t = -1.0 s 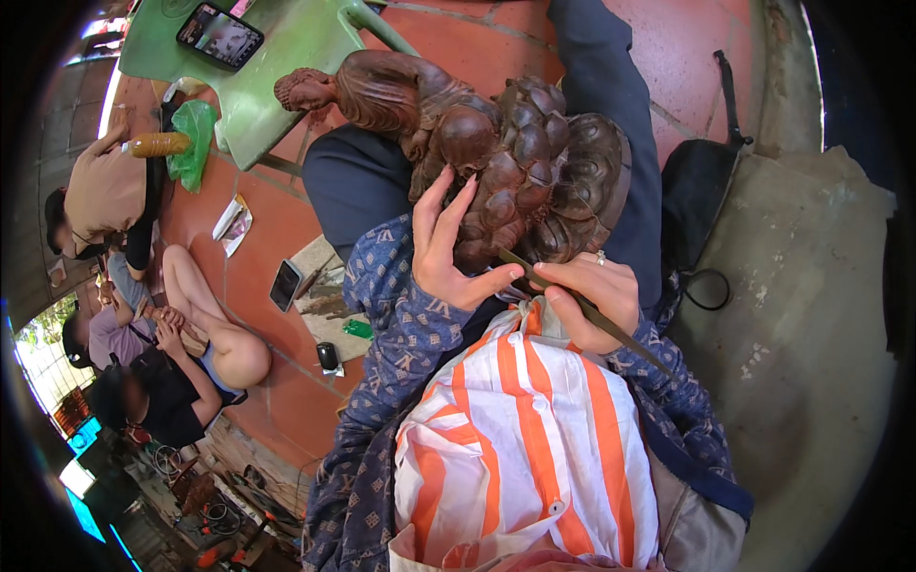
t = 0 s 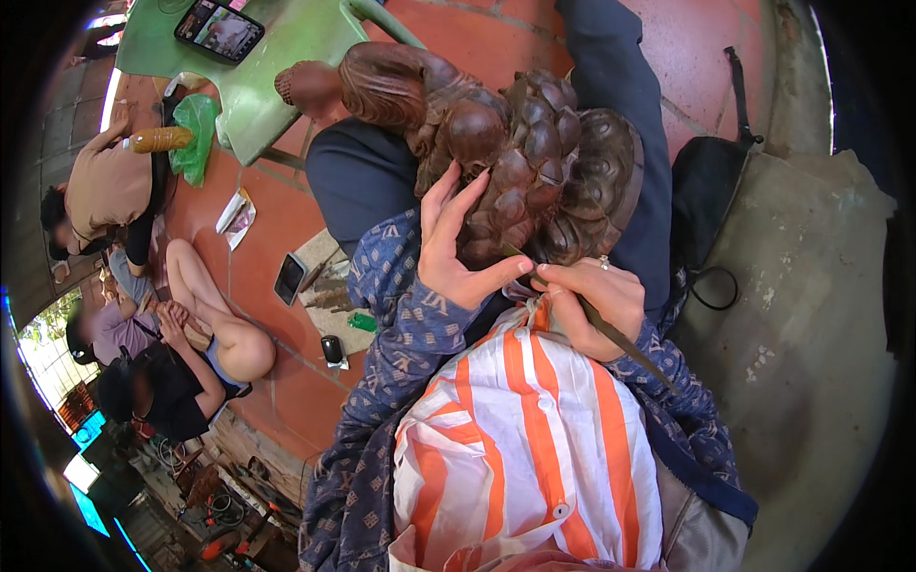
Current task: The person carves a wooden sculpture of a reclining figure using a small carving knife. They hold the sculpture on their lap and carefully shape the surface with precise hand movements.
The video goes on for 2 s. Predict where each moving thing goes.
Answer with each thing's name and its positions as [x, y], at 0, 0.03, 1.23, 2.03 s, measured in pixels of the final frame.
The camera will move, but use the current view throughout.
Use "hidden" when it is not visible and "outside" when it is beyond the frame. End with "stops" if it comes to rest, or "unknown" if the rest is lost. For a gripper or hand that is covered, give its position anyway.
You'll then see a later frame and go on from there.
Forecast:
long metal carving knife: [593, 316] [592, 315] [590, 319] [618, 300]

